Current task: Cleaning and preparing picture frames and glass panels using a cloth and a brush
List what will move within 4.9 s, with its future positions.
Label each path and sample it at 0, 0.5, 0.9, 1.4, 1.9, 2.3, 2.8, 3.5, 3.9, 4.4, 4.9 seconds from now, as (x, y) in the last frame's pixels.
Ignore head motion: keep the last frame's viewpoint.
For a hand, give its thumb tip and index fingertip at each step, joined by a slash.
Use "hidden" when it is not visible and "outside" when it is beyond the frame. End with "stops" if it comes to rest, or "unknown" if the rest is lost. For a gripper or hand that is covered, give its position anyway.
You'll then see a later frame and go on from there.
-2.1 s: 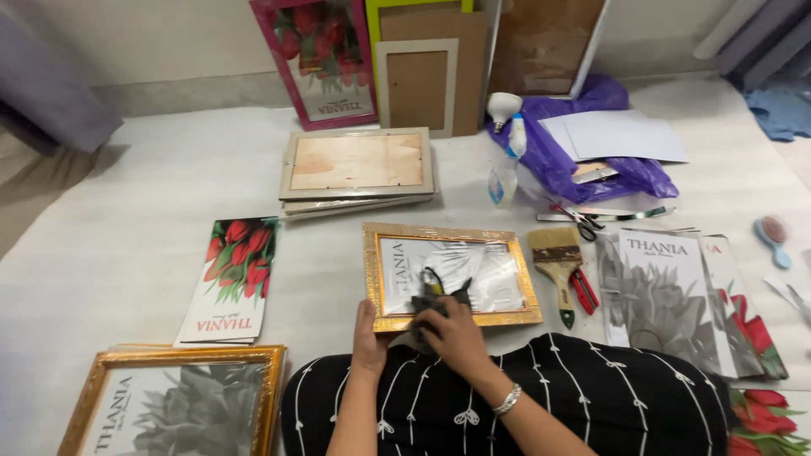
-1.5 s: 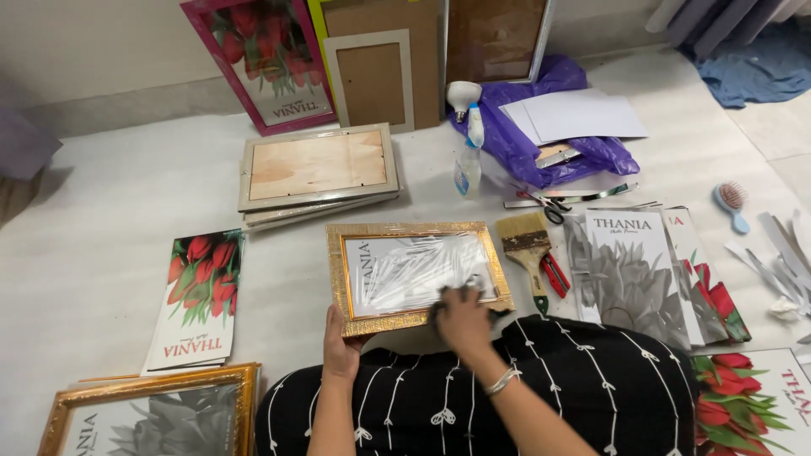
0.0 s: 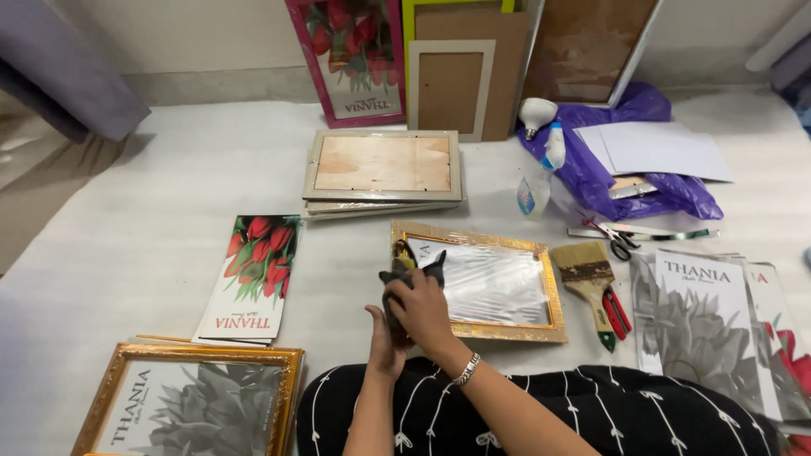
gold textured picture frame: (476, 284) (478, 285) (481, 287) (482, 288) (481, 284) (481, 284) (480, 286) (459, 276) (459, 274) (472, 282) (493, 290)
dark cleaning cloth with yellow trim: (408, 286) (412, 295) (419, 273) (418, 232) (486, 245) (500, 248) (513, 252) (535, 279) (536, 269) (463, 301) (466, 310)
left hand: (365, 308)/(409, 297) (371, 303)/(408, 297) (379, 303)/(413, 294) (407, 302)/(412, 295) (407, 303)/(412, 294) (405, 301)/(411, 295) (402, 304)/(409, 296) (384, 298)/(396, 293) (383, 297)/(395, 293) (389, 301)/(403, 303) (389, 301)/(406, 297)
right hand: (390, 300)/(390, 291) (401, 318)/(390, 304) (402, 287)/(401, 276) (399, 238)/(400, 227) (477, 238)/(483, 225) (492, 240)/(497, 226) (508, 246)/(511, 234) (533, 273)/(535, 261) (531, 269)/(534, 256) (443, 306)/(443, 289) (590, 294)/(581, 302)

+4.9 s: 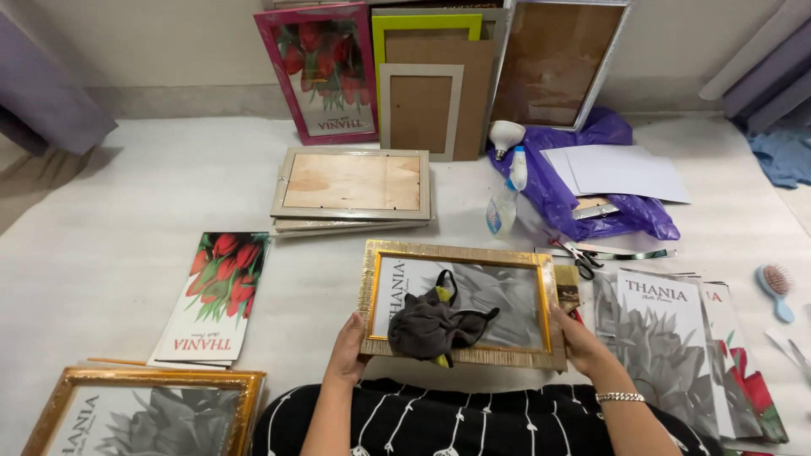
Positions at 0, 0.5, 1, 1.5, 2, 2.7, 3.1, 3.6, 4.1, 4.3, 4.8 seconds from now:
dark cleaning cloth with yellow trim: (435, 324) (432, 324) (463, 334) (473, 337) (408, 343) (452, 338) (425, 329) (537, 332) (524, 284) (529, 304) (530, 285)
left hand: (357, 315)/(376, 312) (373, 316)/(366, 318) (467, 347)/(468, 323) (489, 343)/(482, 320) (413, 354)/(412, 334) (452, 349)/(455, 326) (439, 338)/(424, 313) (543, 339)/(543, 321) (537, 283)/(528, 261) (546, 311)/(538, 296) (545, 294)/(536, 278)
right hand: (554, 307)/(548, 316) (541, 293)/(538, 297) (543, 295)/(533, 301) (545, 293)/(535, 295) (570, 277)/(537, 286) (573, 280)/(526, 289) (568, 281)/(531, 287) (574, 280)/(538, 279) (572, 286)/(521, 301) (575, 286)/(536, 289) (568, 287)/(535, 291)

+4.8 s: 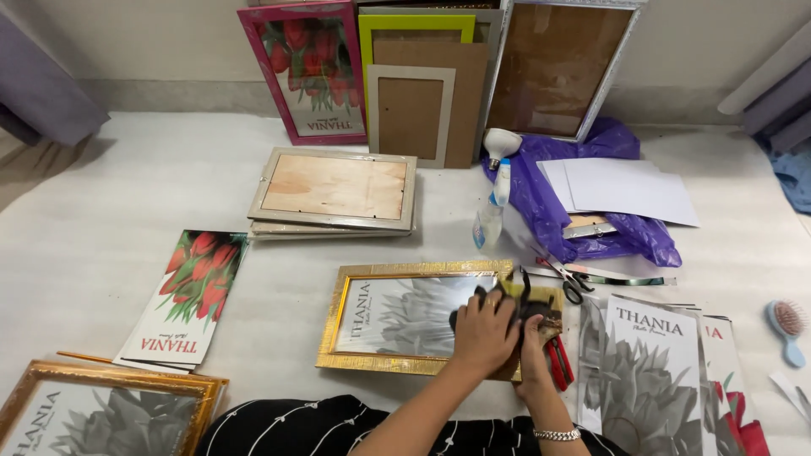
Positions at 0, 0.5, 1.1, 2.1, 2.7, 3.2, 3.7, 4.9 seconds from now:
dark cleaning cloth with yellow trim: (502, 310) (490, 260) (448, 266) (468, 268) (380, 269) (482, 271) (341, 274) (354, 344)
left hand: (516, 321)/(509, 303) (498, 263)/(494, 249) (453, 264)/(447, 251) (473, 272)/(472, 257) (383, 277)/(379, 261) (489, 273)/(489, 261) (341, 279)/(337, 269) (357, 354)/(346, 335)
right hand: (541, 316)/(511, 315) (504, 328)/(497, 325) (497, 326)/(494, 322) (497, 327)/(492, 326) (500, 325)/(496, 322) (504, 323)/(500, 320) (499, 320)/(494, 318) (513, 309)/(499, 314)

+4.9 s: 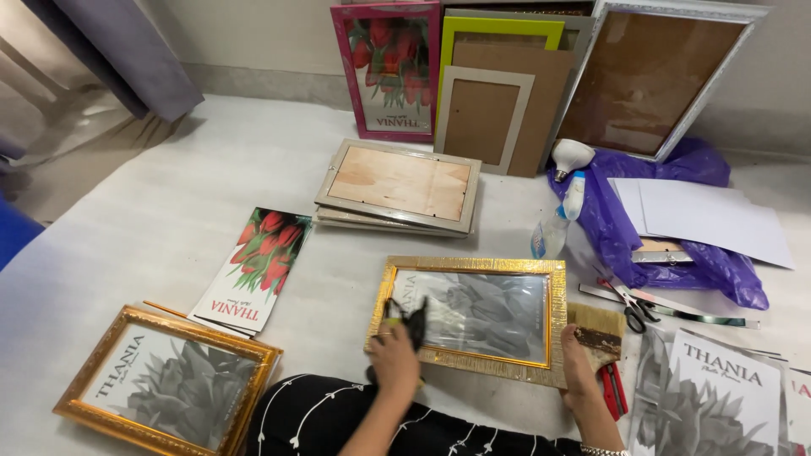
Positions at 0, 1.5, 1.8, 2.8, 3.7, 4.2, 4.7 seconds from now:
dark cleaning cloth with yellow trim: (402, 337) (529, 376) (551, 322) (529, 343) (484, 281) (434, 311) (461, 338)
left hand: (403, 347)/(395, 327) (531, 384)/(536, 368) (554, 316)/(556, 300) (534, 359)/(535, 334) (486, 285)/(485, 265) (435, 317)/(432, 297) (461, 350)/(460, 330)
right hand: (574, 325)/(554, 329) (610, 333)/(548, 321) (606, 332)/(549, 321) (572, 333)/(549, 330) (562, 336)/(542, 338) stops

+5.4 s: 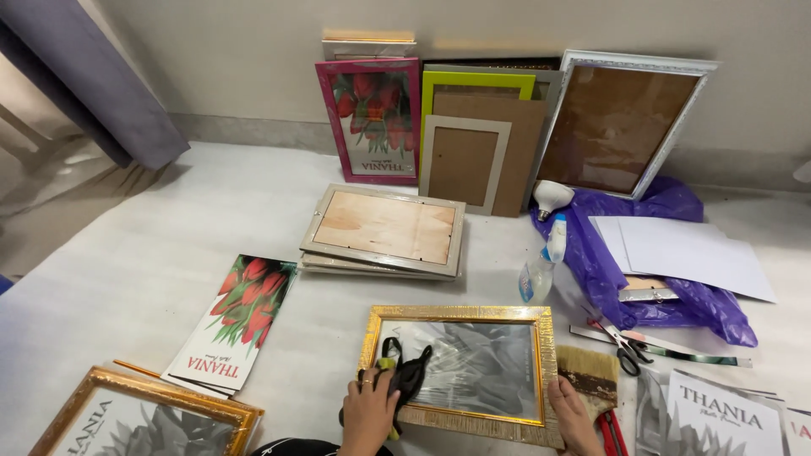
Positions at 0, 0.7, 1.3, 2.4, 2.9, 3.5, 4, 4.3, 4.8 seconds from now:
dark cleaning cloth with yellow trim: (392, 381) (390, 384) (504, 348) (425, 371) (525, 403) (442, 379) (400, 349) (477, 349) (395, 334)
left hand: (396, 395)/(388, 372) (393, 400)/(382, 381) (522, 347)/(505, 330) (430, 376)/(420, 356) (541, 413)/(529, 394) (453, 386)/(436, 369) (407, 351)/(392, 335) (487, 350)/(477, 333) (402, 334)/(389, 323)

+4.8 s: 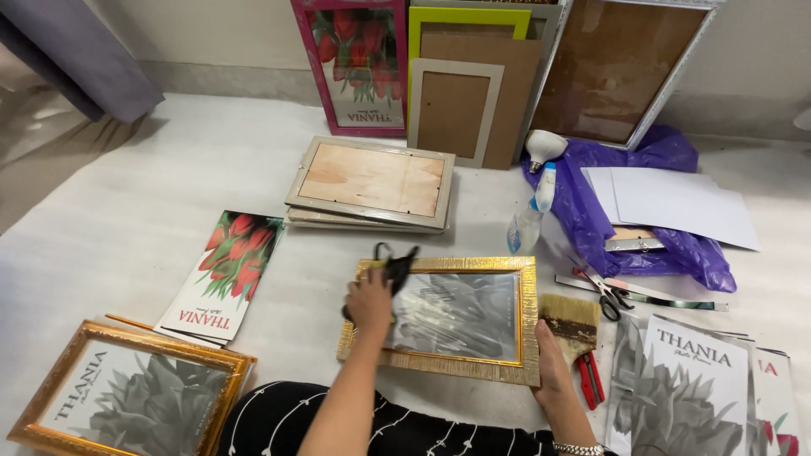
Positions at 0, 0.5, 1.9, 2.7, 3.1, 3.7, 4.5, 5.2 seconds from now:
dark cleaning cloth with yellow trim: (381, 281) (476, 279) (370, 267) (430, 291) (444, 269) (480, 275) (517, 279) (376, 302)
left hand: (389, 282)/(376, 271) (487, 282)/(472, 261) (377, 277)/(370, 256) (441, 305)/(437, 285) (449, 276)/(444, 256) (484, 280)/(484, 260) (529, 287)/(526, 269) (378, 318)/(371, 300)

